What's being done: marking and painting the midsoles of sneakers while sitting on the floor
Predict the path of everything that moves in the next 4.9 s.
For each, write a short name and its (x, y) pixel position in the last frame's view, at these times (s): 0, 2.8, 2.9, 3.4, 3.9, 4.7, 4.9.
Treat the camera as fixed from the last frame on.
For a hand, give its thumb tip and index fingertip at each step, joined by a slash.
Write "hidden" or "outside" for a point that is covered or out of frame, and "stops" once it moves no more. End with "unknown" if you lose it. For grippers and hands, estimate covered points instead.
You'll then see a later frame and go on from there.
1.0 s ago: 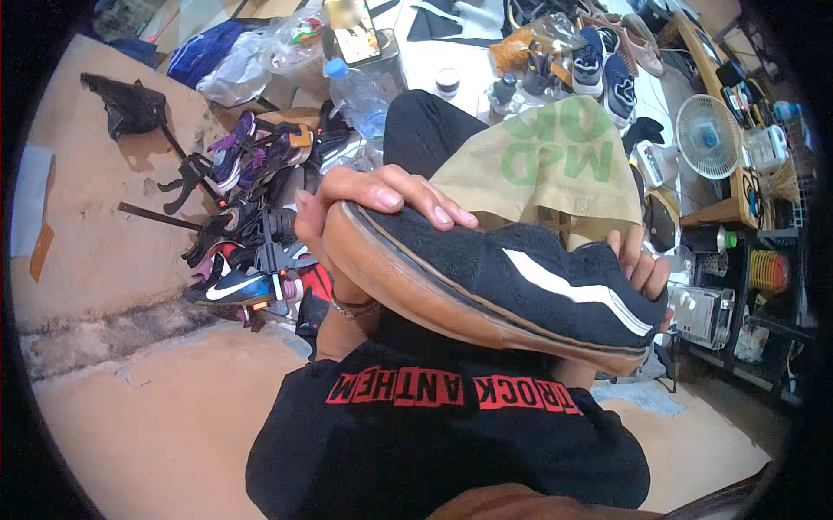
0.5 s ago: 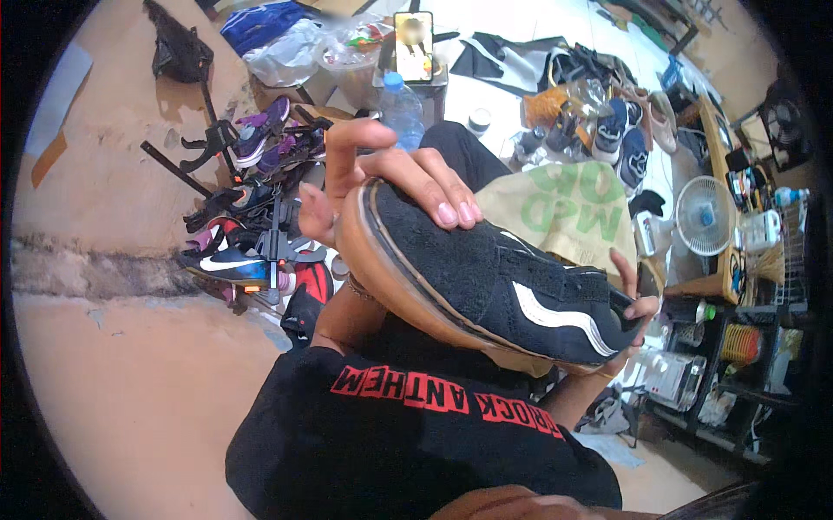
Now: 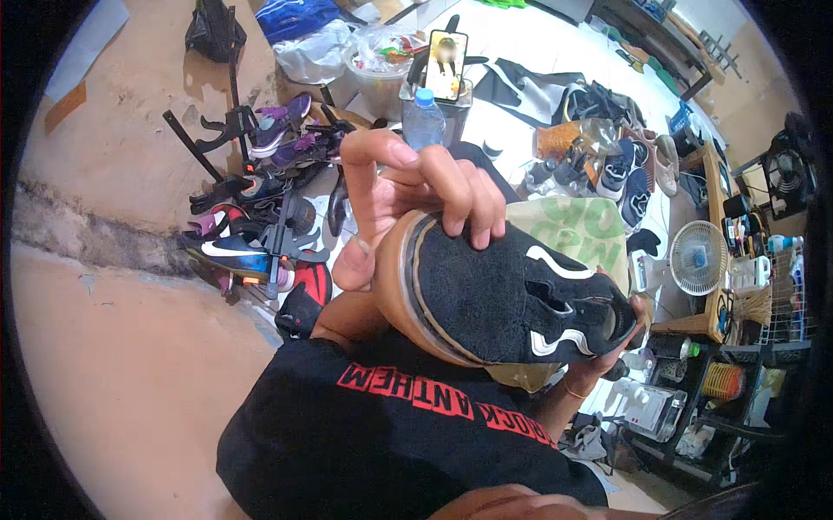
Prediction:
black sneaker with white stripe and gum sole: (501, 292) (421, 249) (420, 250) (414, 251) (456, 243) (507, 255) (486, 251)
left hand: (334, 266)/(405, 147) (237, 185)/(247, 152) (238, 185)/(248, 151) (254, 181)/(261, 142) (263, 162)/(263, 147) (360, 183)/(395, 163) (365, 185)/(406, 167)

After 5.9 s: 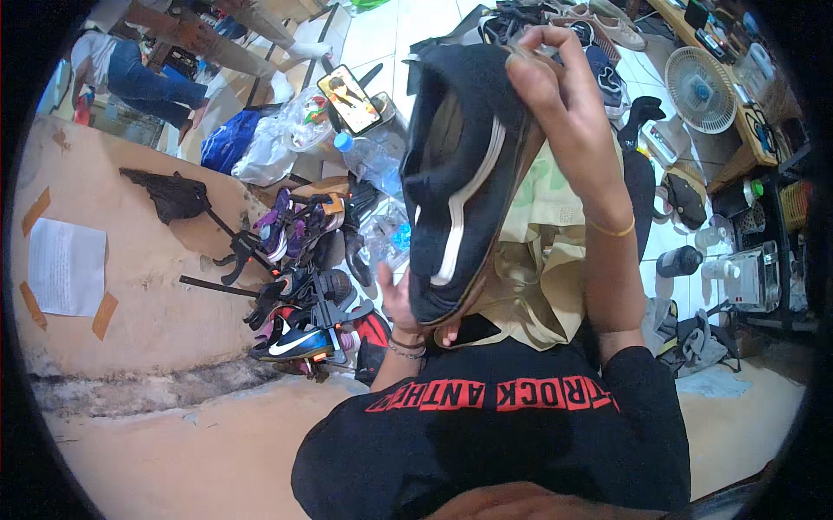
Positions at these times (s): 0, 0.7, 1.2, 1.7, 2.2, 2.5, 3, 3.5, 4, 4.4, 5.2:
black sneaker with white stripe and gum sole: (466, 182) (445, 177) (428, 176) (434, 207) (437, 202) (429, 208) (429, 208) (429, 208) (429, 208) (429, 208) hidden
yellow sneaker with three white stripes: hidden hidden hidden (551, 230) (551, 230) (540, 237) (554, 237) (563, 229) (627, 271) (588, 186) (497, 145)
tan tote bag with green lettering: (540, 253) (540, 253) (540, 253) (543, 209) (537, 217) (545, 210) (543, 214) (542, 201) (541, 200) (542, 252) (542, 252)
left hand: (371, 265)/(437, 239) (326, 262)/(409, 226) (374, 248)/(402, 228) (403, 240)/(393, 226) (435, 230)/(414, 199) (493, 243)/(512, 215) (484, 232)/(479, 183) (520, 299)/(527, 260) (528, 303)/(528, 256) (424, 206)/(428, 139) (437, 192)/(334, 133)
right hand: (508, 79)/(520, 48) (534, 74)/(530, 106) (494, 147)/(500, 84) (603, 94)/(613, 85) (541, 270)/(551, 253) (545, 281)/(578, 264) (597, 284)/(596, 256) (571, 236)/(576, 222) (753, 298)/(739, 251) (741, 254)/(723, 203) (642, 109)/(593, 92)

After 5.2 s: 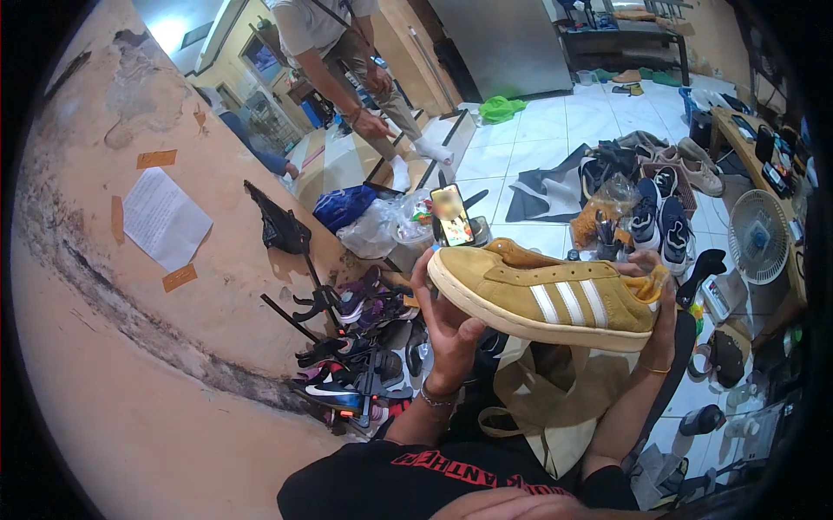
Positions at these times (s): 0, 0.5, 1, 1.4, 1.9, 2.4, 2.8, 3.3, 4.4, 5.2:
yellow sneaker with three white stripes: (544, 296) (545, 300) (543, 304) (541, 301) (540, 299) (545, 298) (552, 304) (564, 326) (612, 356) (628, 373)
left hand: (480, 323)/(428, 252) (479, 325)/(427, 256) (485, 329)/(428, 260) (481, 321)/(427, 259) (479, 314)/(430, 261) (504, 335)/(453, 260) (541, 368)/(475, 261) (553, 393)/(505, 283) (563, 416)/(552, 385) (563, 424)/(562, 436)
right hand: (676, 276)/(640, 259) (670, 278)/(642, 260) (672, 273)/(641, 264) (664, 266)/(634, 263) (663, 264)/(633, 263) (667, 262)/(640, 256) (653, 249)/(624, 250) (648, 250)/(627, 248) (689, 257)/(663, 248) (710, 276)/(687, 259)

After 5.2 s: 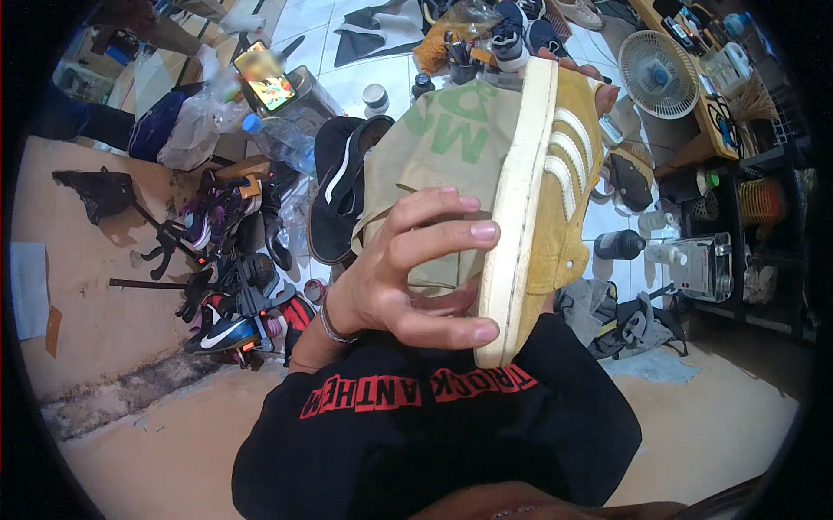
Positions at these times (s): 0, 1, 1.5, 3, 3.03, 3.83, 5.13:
yellow sneaker with three white stripes: (540, 208) (558, 227) (573, 228) (574, 225) (574, 225) (578, 225) (455, 143)
left hand: (476, 290)/(492, 328) (472, 319)/(488, 387) (472, 343)/(484, 395) (466, 359)/(474, 369) (466, 359)/(474, 368) (468, 356)/(472, 360) (277, 197)/(316, 145)
right hand: (617, 96)/(586, 73) (637, 117)/(611, 93) (650, 130)/(625, 106) (662, 187)/(635, 141) (662, 188)/(635, 141) (668, 197)/(639, 139) (590, 129)/(566, 88)

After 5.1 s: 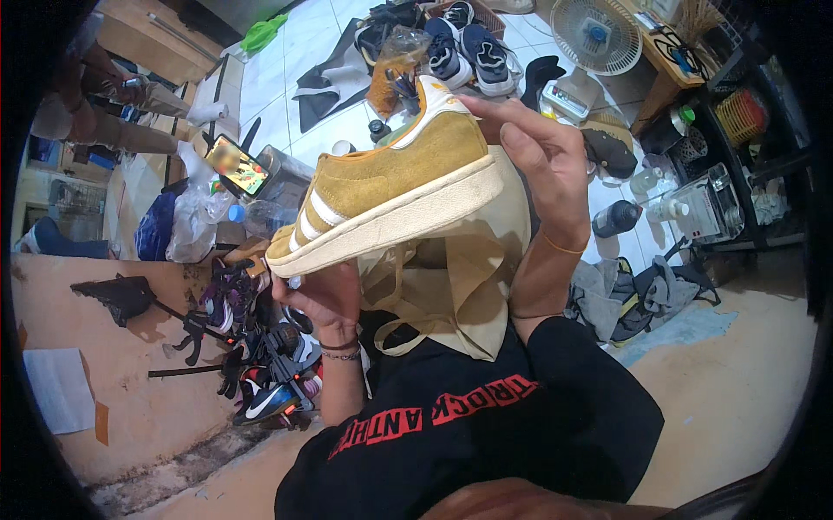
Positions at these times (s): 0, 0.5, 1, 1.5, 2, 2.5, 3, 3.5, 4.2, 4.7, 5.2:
black sneaker with white stripe and gum sole: (329, 240) (329, 240) (329, 240) (329, 240) (329, 240) (329, 240) (329, 240) (248, 296) (371, 271) (372, 217) (412, 193)
yellow sneaker with three white stripes: (391, 192) (380, 185) (316, 229) (375, 305) (401, 310) (459, 210) (432, 230) (432, 230) (432, 230) (432, 230) hidden
tan tote bag with green lettering: (449, 270) (449, 270) (449, 270) (453, 241) (449, 203) (398, 236) (392, 248) (409, 231) (452, 246) (431, 244) (454, 207)
left hand: (269, 277)/(292, 221) (274, 263)/(305, 216) (251, 265)/(270, 226) (333, 253)/(364, 242) (379, 255)/(395, 246) (420, 145)/(420, 131) (308, 270)/(306, 259) (258, 318)/(245, 307) (347, 277)/(335, 253) (345, 206)/(336, 185) (384, 195)/(370, 180)
right hand: (502, 132)/(469, 100) (462, 159)/(438, 107) (395, 240)/(372, 185) (460, 163)/(441, 134) (403, 85)/(398, 71) (347, 142)/(356, 132) (309, 179)/(302, 159) (252, 143)/(298, 134) (264, 187)/(261, 188) (405, 183)/(393, 152) (421, 304)/(424, 297)

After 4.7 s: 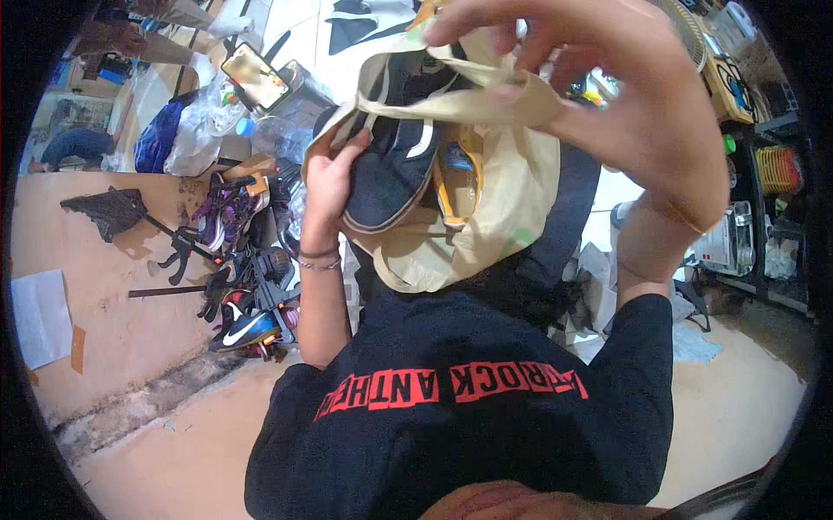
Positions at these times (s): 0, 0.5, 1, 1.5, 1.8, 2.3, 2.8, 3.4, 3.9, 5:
black sneaker with white stripe and gum sole: (397, 149) (444, 132) (414, 140) (414, 140) (414, 140) (367, 212) hidden hidden hidden hidden
tan tote bag with green lettering: (475, 188) (477, 159) (470, 146) (464, 160) (348, 200) (364, 235) (410, 23) outside outside outside
left hand: (366, 134)/(359, 111) (410, 130)/(397, 112) (396, 173)/(396, 136) (374, 131)/(345, 162) (393, 62)/(432, 14) (442, 153)/(433, 6) (321, 160)/(322, 163) (371, 169)/(367, 175) (367, 169)/(362, 176) (364, 168)/(361, 175)
right hand: (484, 109)/(474, 70) (426, 252)/(431, 245) (428, 245)/(429, 234) (429, 300)/(429, 279) (474, 252)/(468, 225) (430, 101)/(430, 86) unknown

